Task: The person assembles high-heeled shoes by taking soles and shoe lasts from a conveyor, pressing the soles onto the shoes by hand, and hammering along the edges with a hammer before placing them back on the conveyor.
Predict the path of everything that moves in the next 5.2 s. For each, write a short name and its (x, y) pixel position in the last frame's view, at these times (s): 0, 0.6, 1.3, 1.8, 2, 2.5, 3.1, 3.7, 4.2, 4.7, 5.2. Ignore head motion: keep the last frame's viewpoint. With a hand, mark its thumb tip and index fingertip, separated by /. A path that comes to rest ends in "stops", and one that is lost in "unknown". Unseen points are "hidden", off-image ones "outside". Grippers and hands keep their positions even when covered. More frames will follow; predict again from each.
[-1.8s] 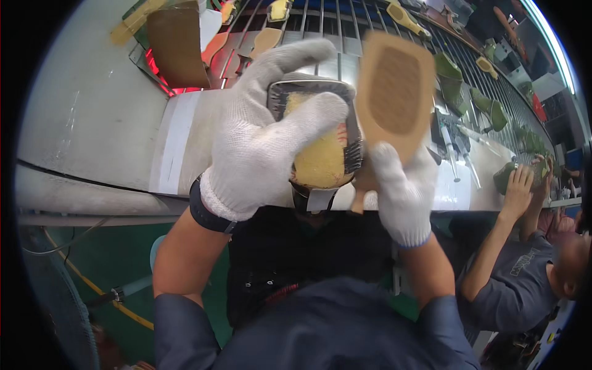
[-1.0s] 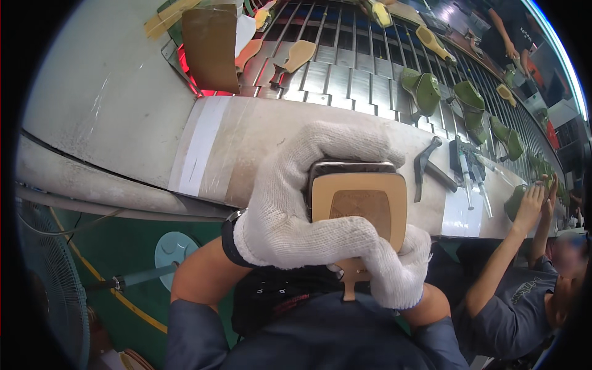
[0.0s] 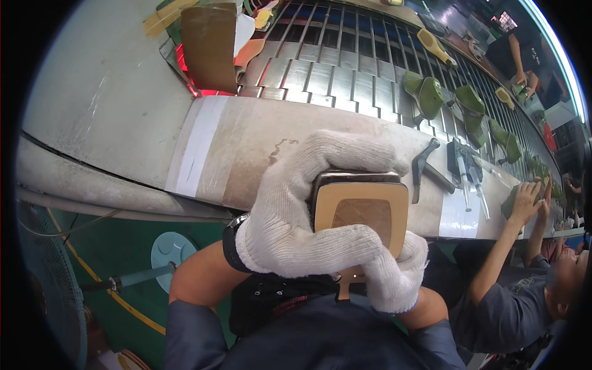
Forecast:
green shoe on last with silver trim: (352, 178) (349, 179) (338, 172) (345, 143) (343, 178) (302, 201) (275, 185) (317, 192) (292, 196) (284, 181) (281, 181)
tan sole with heel: (359, 222) (357, 224) (385, 179) (362, 203) (340, 229) (285, 239) (250, 211) (328, 175) (309, 205) (296, 199) (291, 197)
left hand: (372, 249)/(372, 149) (359, 211)/(382, 165) (353, 87)/(386, 87) (321, 163)/(351, 105) (297, 190)/(309, 165) (278, 185)/(260, 178) (245, 170)/(224, 136) (266, 136)/(288, 133) (310, 131)/(319, 133) (244, 117)/(313, 132) (262, 122)/(309, 137)
right hand: (361, 243)/(338, 235) (357, 243)/(335, 238) (396, 167)/(370, 165) (382, 204)/(350, 208) (346, 238)/(335, 250) (285, 269)/(295, 250) (263, 238)/(283, 243) (416, 175)/(408, 157) (309, 186)/(307, 151) (313, 193)/(300, 160) (309, 198)/(288, 154)

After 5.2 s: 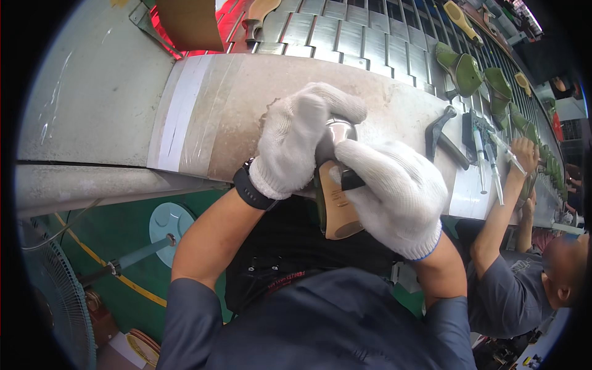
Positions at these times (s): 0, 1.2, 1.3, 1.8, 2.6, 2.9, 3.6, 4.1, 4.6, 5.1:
green shoe on last with silver trim: (324, 171) (340, 176) (340, 175) (347, 178) (333, 145) (339, 148) (338, 146) (342, 144) (346, 142) (366, 143)
tan sole with heel: (338, 192) (365, 182) (366, 182) (373, 183) (344, 170) (348, 172) (358, 165) (353, 171) (361, 160) (382, 156)
left hand: (303, 94)/(352, 111) (374, 86)/(379, 92) (376, 86)/(381, 92) (380, 86)/(385, 91) (315, 170)/(282, 122) (334, 223)/(326, 165) (327, 171)/(321, 114) (316, 173)/(321, 114) (323, 169)/(332, 108) (364, 166)/(384, 101)
right hand: (353, 188)/(340, 140) (355, 137)/(363, 123) (353, 136)/(362, 119) (361, 138)/(362, 120) (356, 183)/(361, 136) (359, 168)/(363, 114) (346, 170)/(345, 118) (366, 163)/(364, 107) (351, 159)/(360, 107) (444, 148)/(439, 121)

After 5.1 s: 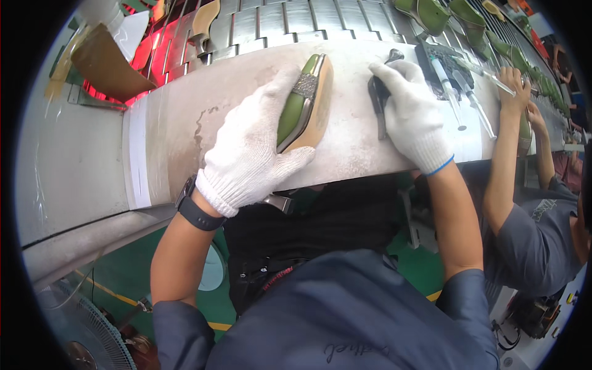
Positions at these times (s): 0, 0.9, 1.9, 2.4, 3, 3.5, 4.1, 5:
green shoe on last with silver trim: (289, 120) (304, 117) (305, 119) (284, 125) (286, 121) (302, 117) (303, 116) (289, 142)
tan sole with heel: (313, 128) (315, 127) (314, 127) (300, 140) (293, 147) (321, 124) (319, 119) (322, 139)
dark cobbler's hammer: (381, 91) (376, 82) (320, 195) (324, 193) (317, 212) (412, 105) (378, 64) (451, 267)
left hand: (300, 144)/(291, 69) (294, 152)/(300, 72) (300, 150)/(303, 69) (284, 130)/(285, 85) (285, 131)/(285, 89) (319, 132)/(300, 69) (317, 127)/(304, 78) (346, 156)/(317, 40)
right hand: (398, 93)/(379, 65) (346, 84)/(335, 74) (296, 184)/(298, 153) (297, 188)/(297, 159) (294, 214)/(278, 186) (401, 98)/(383, 72) (341, 59)/(334, 56) (354, 305)/(377, 224)

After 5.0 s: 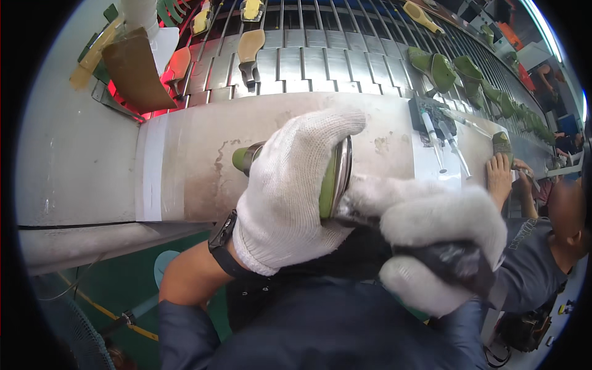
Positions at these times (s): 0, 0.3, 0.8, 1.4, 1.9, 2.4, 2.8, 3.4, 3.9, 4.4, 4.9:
green shoe on last with silver trim: (326, 180) (328, 210) (273, 174) (277, 175) (270, 174) (274, 173) (274, 173) (282, 182) (285, 181) (281, 176) (307, 195)
tan sole with heel: (349, 180) (346, 224) (297, 176) (302, 184) (299, 178) (305, 175) (304, 178) (315, 186) (317, 185) (310, 180) (331, 201)
dark cobbler's hammer: (435, 252) (437, 202) (366, 234) (361, 284) (382, 248) (377, 287) (387, 204) (379, 163) (378, 158) (359, 129) (401, 182)
left hand: (360, 193)/(356, 113) (355, 208)/(360, 139) (300, 205)/(291, 183) (309, 212)/(292, 186) (297, 211)/(295, 197) (299, 209)/(297, 191) (299, 210)/(297, 194) (315, 218)/(312, 206) (317, 214)/(315, 214) (315, 207)/(311, 196) (302, 214)/(334, 166)
right hand: (378, 283)/(395, 226) (396, 225)/(406, 149) (335, 231)/(335, 216) (321, 274)/(321, 246) (327, 240)/(328, 213) (320, 269)/(317, 250) (334, 195)/(335, 181) (322, 154)/(322, 146) (322, 148)/(325, 144) (309, 127)/(306, 130) (368, 183)/(360, 172)

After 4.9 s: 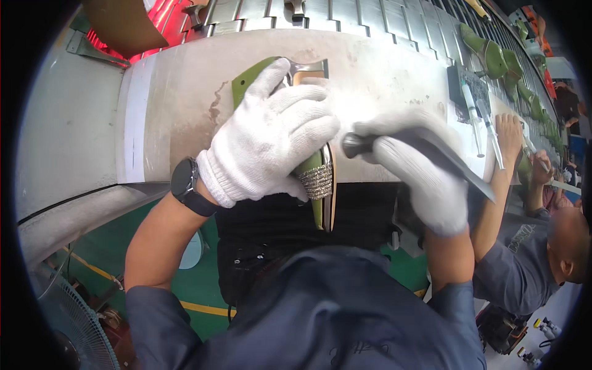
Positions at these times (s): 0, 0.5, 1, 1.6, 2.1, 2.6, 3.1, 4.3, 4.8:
green shoe on last with silver trim: (301, 153) (301, 147) (287, 144) outside (431, 13) stops
tan sole with heel: (331, 162) (326, 155) (308, 134) (408, 9) (417, 23) (424, 35) stops
dark cobbler's hammer: (416, 148) (425, 138) (395, 113) (400, 113) stops
tan sole with heel: (194, 11) (194, 11) (194, 11) (194, 11) (194, 11) outside outside outside (308, 106)
green shoe on last with silver trim: hidden hidden hidden outside outside outside outside (200, 25) (226, 84)
left hand: (295, 173)/(338, 119) (300, 173)/(332, 116) (314, 140)/(312, 88) (323, 148)/(325, 119) (321, 146)/(324, 115) (226, 15)/(207, 1) (350, 42)/(340, 12) (211, 65)/(162, 30) (212, 125)/(162, 113)
right hand: (382, 148)/(372, 131) (390, 145)/(380, 111) (416, 122)/(415, 88) outside (360, 1)/outside (313, 42)/(314, 41) (351, 28)/(338, 22) (355, 19)/outside (338, 141)/(332, 106)

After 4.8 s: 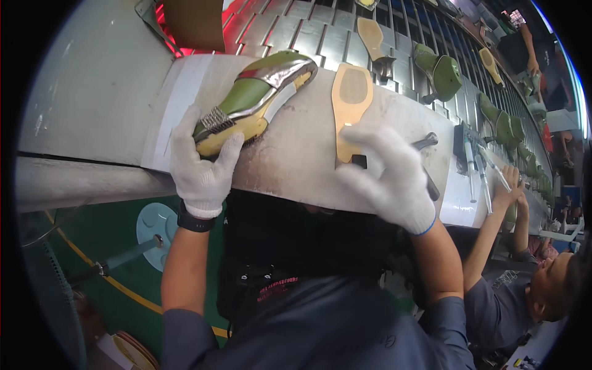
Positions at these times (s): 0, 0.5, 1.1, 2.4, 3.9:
tan sole with heel: (351, 111) (322, 115) (343, 119) (410, 230) (384, 307)
green shoe on last with silver trim: (256, 100) (254, 107) (254, 104) (328, 131) (351, 160)
left hand: (236, 132)/(196, 106) (240, 134)/(201, 106) (226, 137)/(191, 109) (311, 37)/(344, 26) (387, 243)/(393, 114)
right hand: (344, 169)/(344, 139) (370, 106)/(352, 135) (344, 134)/(358, 119) (402, 227)/(382, 212) (350, 244)/(326, 249)

